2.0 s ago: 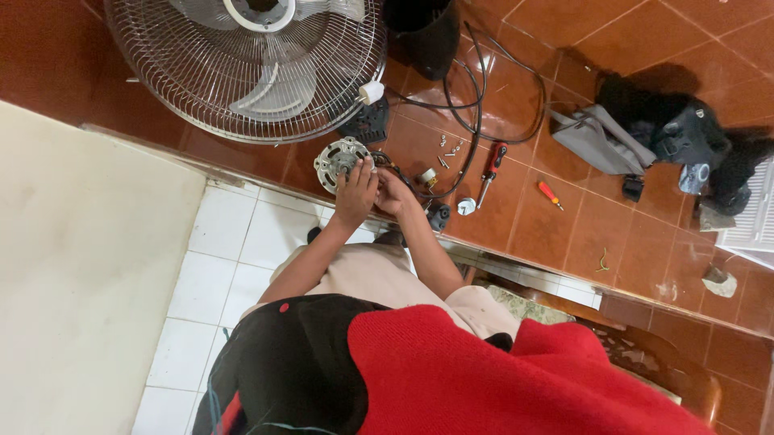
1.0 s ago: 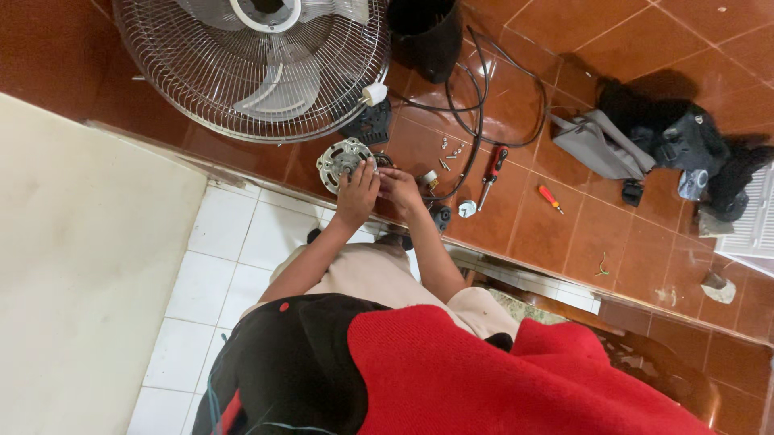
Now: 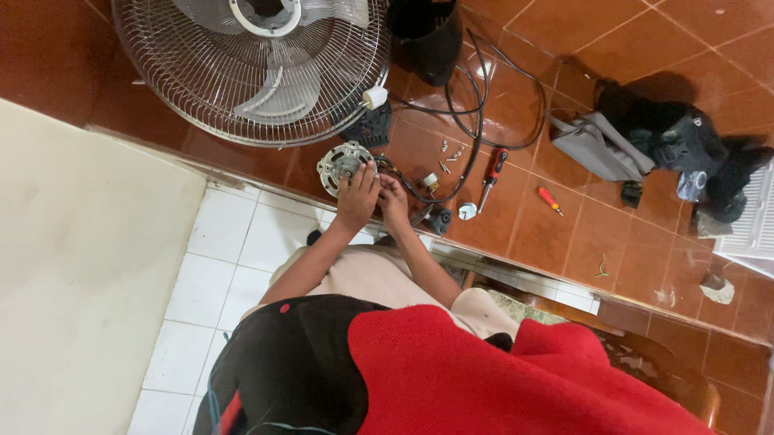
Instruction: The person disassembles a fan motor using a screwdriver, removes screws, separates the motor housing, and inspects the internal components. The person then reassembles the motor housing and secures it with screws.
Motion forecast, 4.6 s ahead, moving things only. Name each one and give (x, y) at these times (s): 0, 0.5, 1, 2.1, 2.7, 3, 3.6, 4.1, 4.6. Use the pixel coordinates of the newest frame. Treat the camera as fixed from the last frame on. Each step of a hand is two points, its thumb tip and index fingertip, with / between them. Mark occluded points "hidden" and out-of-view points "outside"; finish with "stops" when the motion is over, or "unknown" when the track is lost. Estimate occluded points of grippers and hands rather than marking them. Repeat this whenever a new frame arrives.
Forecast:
round metal fan motor: (346, 168) (347, 166) (347, 165) (346, 164) (347, 163) (347, 164) (346, 163) (340, 163) (326, 168)
left hand: (374, 190)/(375, 175) (374, 188)/(376, 173) (375, 186)/(376, 172) (374, 185)/(376, 170) (374, 184)/(375, 169) (376, 184)/(375, 171) (375, 184)/(375, 170) (367, 182)/(369, 168) (358, 180)/(356, 171)
right hand: (380, 186)/(379, 175) (379, 189)/(378, 171) (382, 191)/(379, 172) (378, 190)/(377, 171) (380, 191)/(378, 171) (378, 194)/(377, 172) (379, 193)/(377, 171) (373, 186)/(368, 165) (356, 163)/(348, 167)

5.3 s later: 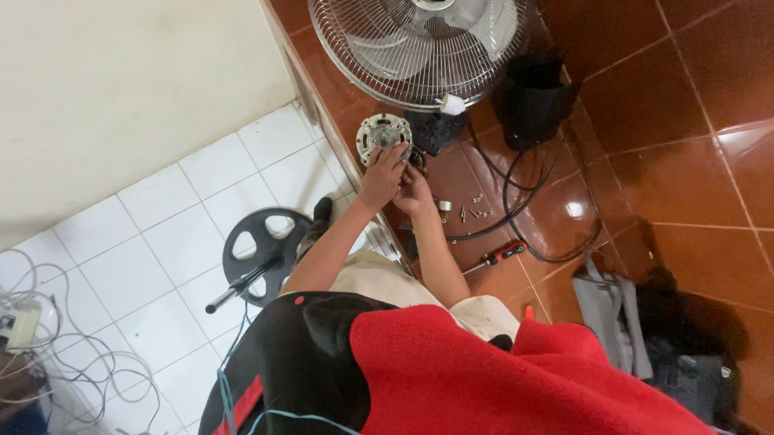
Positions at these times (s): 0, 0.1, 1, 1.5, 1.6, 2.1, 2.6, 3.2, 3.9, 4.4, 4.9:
left hand: (399, 175)/(403, 162) (399, 175)/(402, 161) (393, 164)/(395, 156) (393, 166)/(396, 154) (392, 168)/(396, 156) (395, 167)/(395, 156) (394, 165)/(395, 153) (393, 166)/(394, 151) (391, 162)/(394, 151) (394, 162)/(396, 148) (397, 152)/(398, 144)
right hand: (407, 162)/(400, 163) (407, 161)/(401, 161) (405, 164)/(395, 160) (405, 159)/(393, 156) (404, 157)/(393, 156) (396, 150)/(385, 149) (396, 147)/(396, 155) (394, 145)/(398, 154) (396, 148)/(399, 159) (436, 176)/(423, 171) (465, 217)/(464, 215)

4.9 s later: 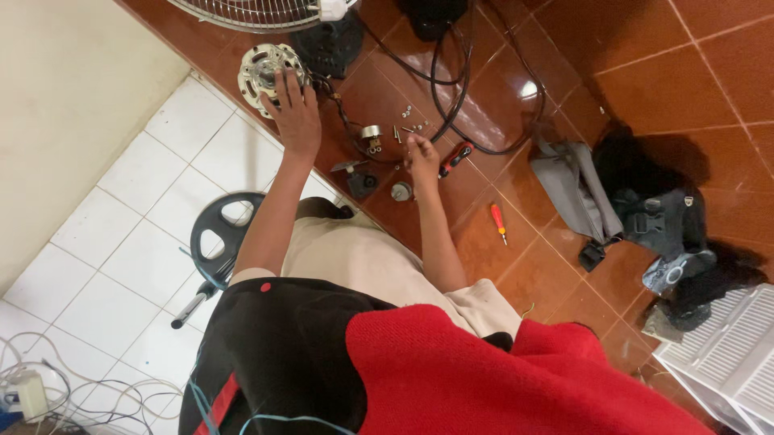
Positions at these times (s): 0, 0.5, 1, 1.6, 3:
small metal screw: (410, 138) (401, 143) (398, 139) (378, 165) (360, 149)
left hand: (309, 94)/(305, 86) (308, 89)/(306, 85) (339, 117)/(321, 102) (373, 171)/(377, 161) (353, 161)/(353, 152)
right hand: (411, 140)/(409, 138) (399, 143)/(406, 136) (399, 141)/(403, 140) (380, 168)/(377, 172) (389, 159)/(395, 155)

